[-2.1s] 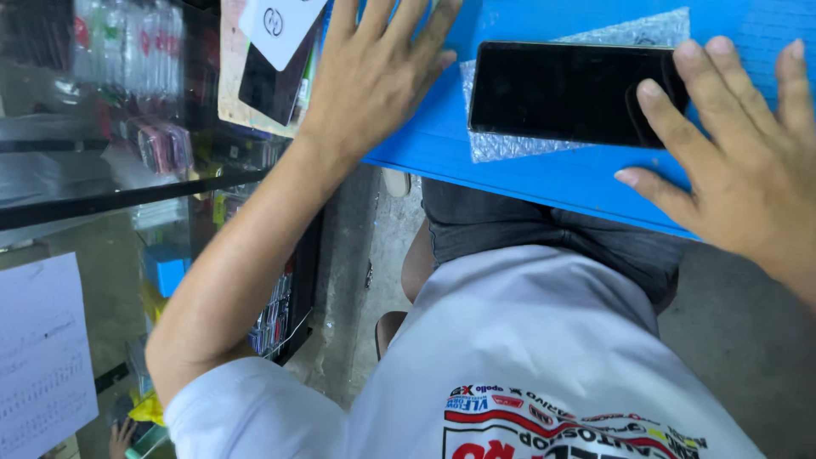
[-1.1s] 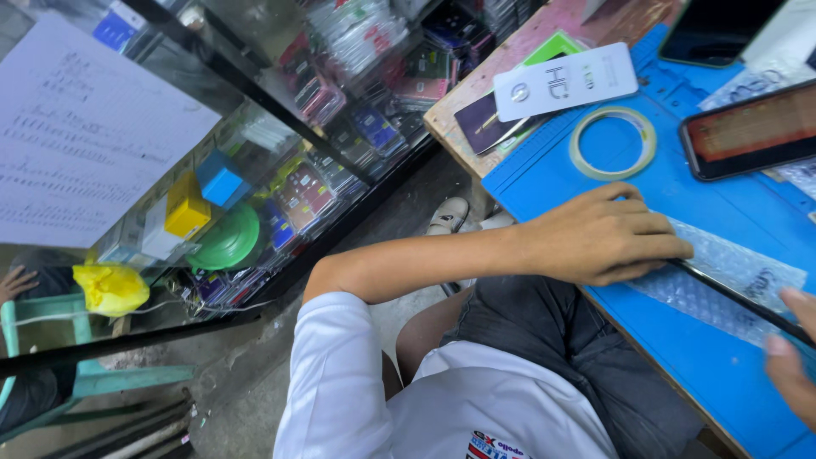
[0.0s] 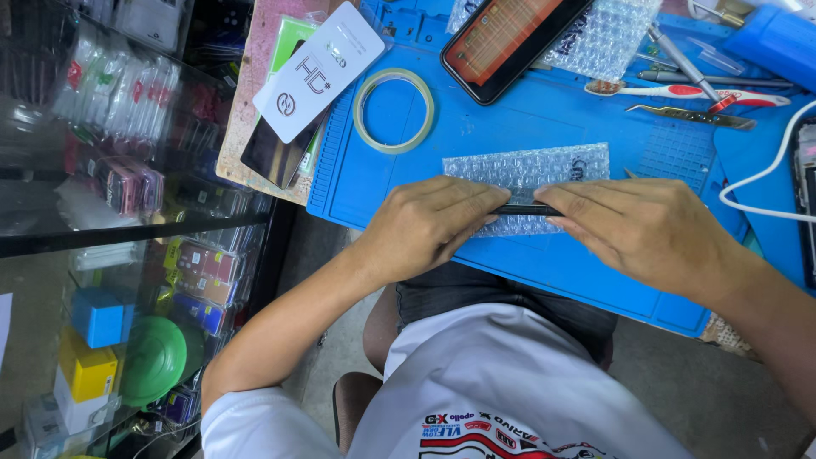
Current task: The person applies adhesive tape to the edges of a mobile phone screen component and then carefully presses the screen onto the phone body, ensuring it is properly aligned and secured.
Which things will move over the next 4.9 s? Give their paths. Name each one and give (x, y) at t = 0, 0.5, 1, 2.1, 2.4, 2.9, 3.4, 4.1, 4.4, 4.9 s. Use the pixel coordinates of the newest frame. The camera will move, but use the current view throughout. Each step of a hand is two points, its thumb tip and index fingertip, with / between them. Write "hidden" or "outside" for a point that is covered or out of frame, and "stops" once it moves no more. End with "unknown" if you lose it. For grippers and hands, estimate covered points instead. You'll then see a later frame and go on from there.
black smartphone: (523, 209) (522, 206) (535, 202) (533, 206) (548, 202) (542, 210) (535, 210) (568, 199) (557, 195) (531, 234)
left hand: (490, 222)/(505, 194) (482, 224)/(515, 195) (493, 226)/(529, 198) (484, 216)/(542, 205) (482, 215)/(542, 204) (489, 224)/(503, 178) (486, 238)/(490, 209) (543, 294)/(549, 253) (521, 306)/(511, 197) (501, 273)/(500, 216)
right hand: (554, 227)/(545, 196) (561, 221)/(532, 195) (562, 221)/(538, 181) (559, 217)/(541, 194) (613, 210)/(613, 177) (600, 219)/(620, 192) (579, 205)/(573, 195) (571, 175)/(585, 176) (577, 174)/(579, 178) (648, 267)/(661, 201)

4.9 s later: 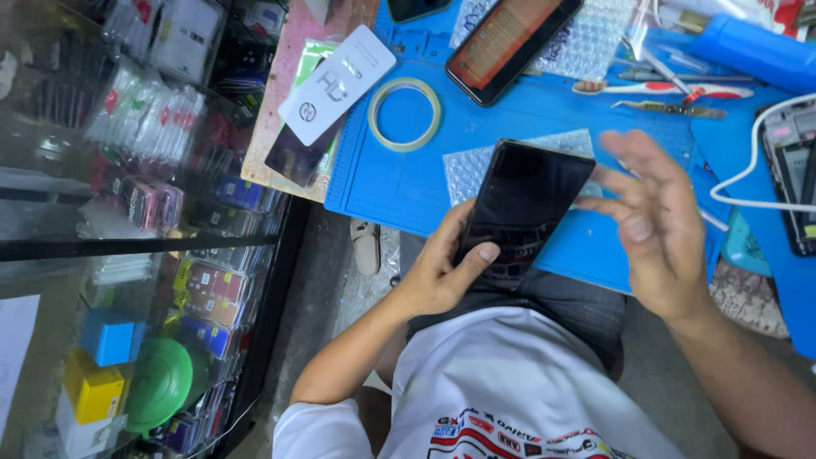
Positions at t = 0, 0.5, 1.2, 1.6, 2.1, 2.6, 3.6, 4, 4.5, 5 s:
black smartphone: (523, 214) (535, 253) (512, 286) (480, 273) (497, 301) (486, 295) (515, 233) (521, 233) (542, 203) (539, 200)
roll of clear tape: (404, 115) (404, 115) (404, 115) (404, 115) (404, 115) (404, 115) (404, 115) (404, 115) (404, 115) (403, 81)
left hand: (493, 247)/(491, 196) (514, 278)/(513, 235) (478, 298)/(484, 273) (443, 302)/(450, 279) (476, 321)/(472, 298) (471, 311)/(467, 291) (435, 277)/(459, 250) (457, 277)/(477, 254) (490, 276)/(503, 261) (429, 118)/(419, 95)
right hand: (625, 223)/(634, 163) (597, 227)/(573, 230) (506, 270)/(510, 258) (475, 283)/(487, 252) (466, 288)/(478, 267) (472, 282)/(478, 271) (563, 226)/(595, 178) (582, 214)/(605, 168) (582, 162)/(581, 132) unknown

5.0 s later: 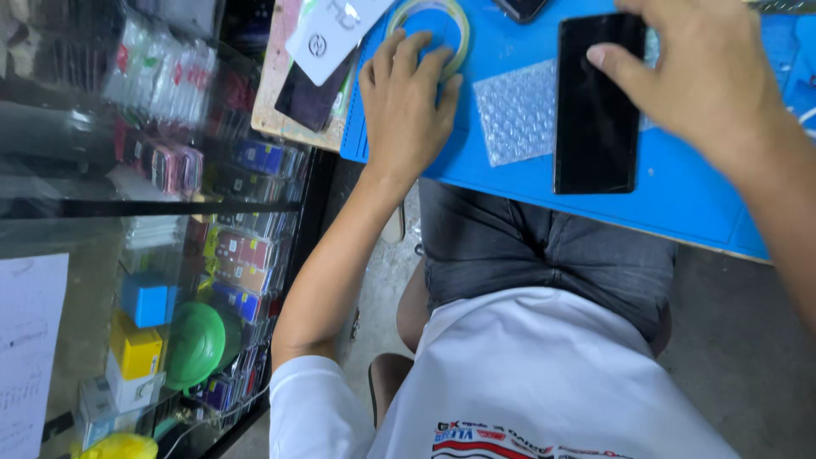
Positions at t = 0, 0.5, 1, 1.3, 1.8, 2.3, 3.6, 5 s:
roll of clear tape: (428, 36) (464, 245) (502, 269) (494, 248) (487, 238) hidden (493, 229) hidden
silver craft knife: (748, 146) (748, 146) (748, 146) (748, 146) (748, 146) (748, 146) hidden (567, 220)
left hand: (455, 72)/(445, 45) (482, 293)/(487, 273) (503, 325)/(522, 304) (501, 278)/(550, 258) (475, 243)/(527, 215) (474, 237)/(523, 215) (482, 237)/(529, 209) (522, 232)/(545, 199)

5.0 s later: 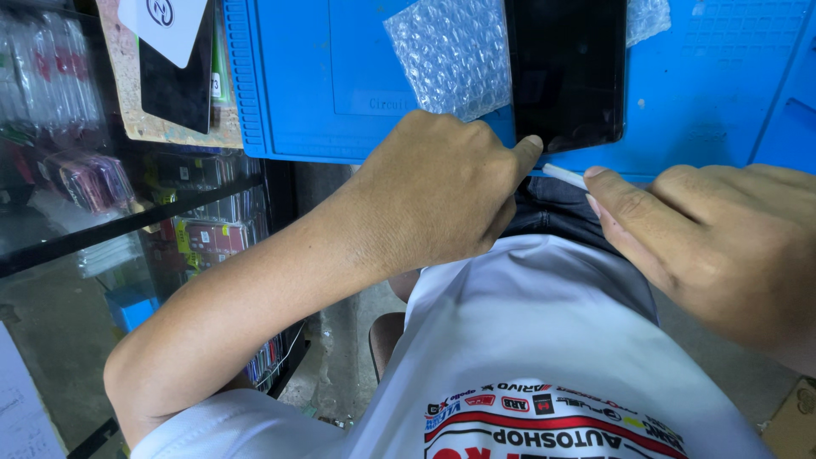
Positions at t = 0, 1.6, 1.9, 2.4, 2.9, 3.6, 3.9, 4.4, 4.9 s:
black smartphone: (567, 64) (567, 64) (567, 64) (623, 53) (635, 5) (632, 8) (627, 8) outside outside
silver craft knife: (567, 176) outside stops
left hand: (506, 188)/(532, 133) (352, 50)/outside (555, 205)/(575, 112) (596, 178)/(612, 120) (639, 96)/(643, 28) (630, 114)/(647, 55) (625, 115)/(649, 60) (648, 89)/(676, 28) (676, 53)/(752, 13)
right hand: (594, 225)/(589, 186) (591, 203)/(657, 99) (579, 206)/(643, 142) (660, 180)/(701, 118) (708, 97)/outside (693, 97)/(699, 20) (696, 95)/(702, 20) (722, 67)/outside (729, 43)/outside

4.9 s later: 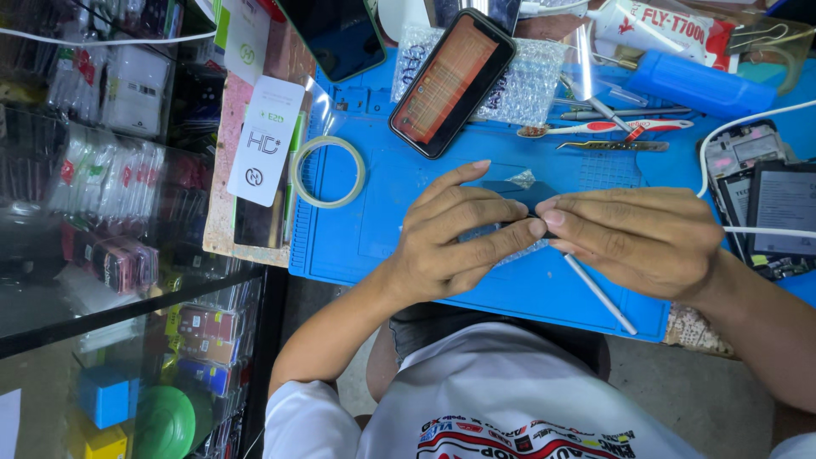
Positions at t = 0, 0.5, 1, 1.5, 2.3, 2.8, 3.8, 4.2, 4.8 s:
black smartphone: (525, 208) (527, 208) (542, 214) (471, 215) (452, 200) (443, 200) (446, 201) (459, 200) (485, 215)
left hand: (523, 241)/(540, 232) (519, 237)/(556, 239) (522, 284)/(489, 194) (408, 177)/(502, 185) (392, 175)/(471, 172) (388, 174)/(465, 173) (388, 180)/(464, 175) (411, 193)/(482, 172) (456, 299)/(457, 287)
right hand: (548, 238)/(549, 210) (571, 235)/(562, 222) (585, 246)/(588, 229) (558, 288)/(578, 267) (538, 262)/(548, 237) (512, 280)/(512, 255) (498, 277)/(506, 255) (458, 290)/(506, 197) (516, 192)/(440, 196)

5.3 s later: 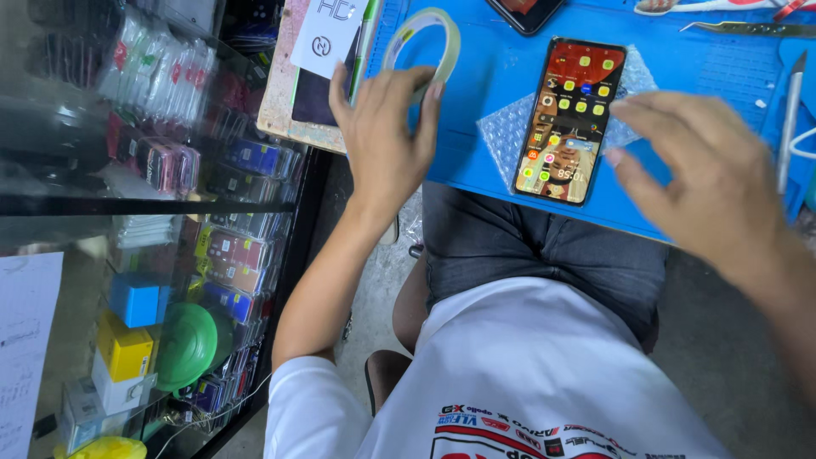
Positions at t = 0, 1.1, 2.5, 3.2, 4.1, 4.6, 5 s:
roll of clear tape: (423, 54) (506, 258) (475, 345) (492, 357) (491, 361) stops
left hand: (434, 88)/(426, 76) (514, 296)/(512, 278) (482, 353)/(478, 339) (501, 374)/(495, 349) (507, 380)/(495, 345) (512, 383)/(499, 344) (510, 391)/(497, 350)
right hand: (606, 155)/(616, 107) (538, 291)/(542, 266) (507, 314)/(505, 315) (524, 316)/(522, 317) (517, 320)/(516, 320) stops

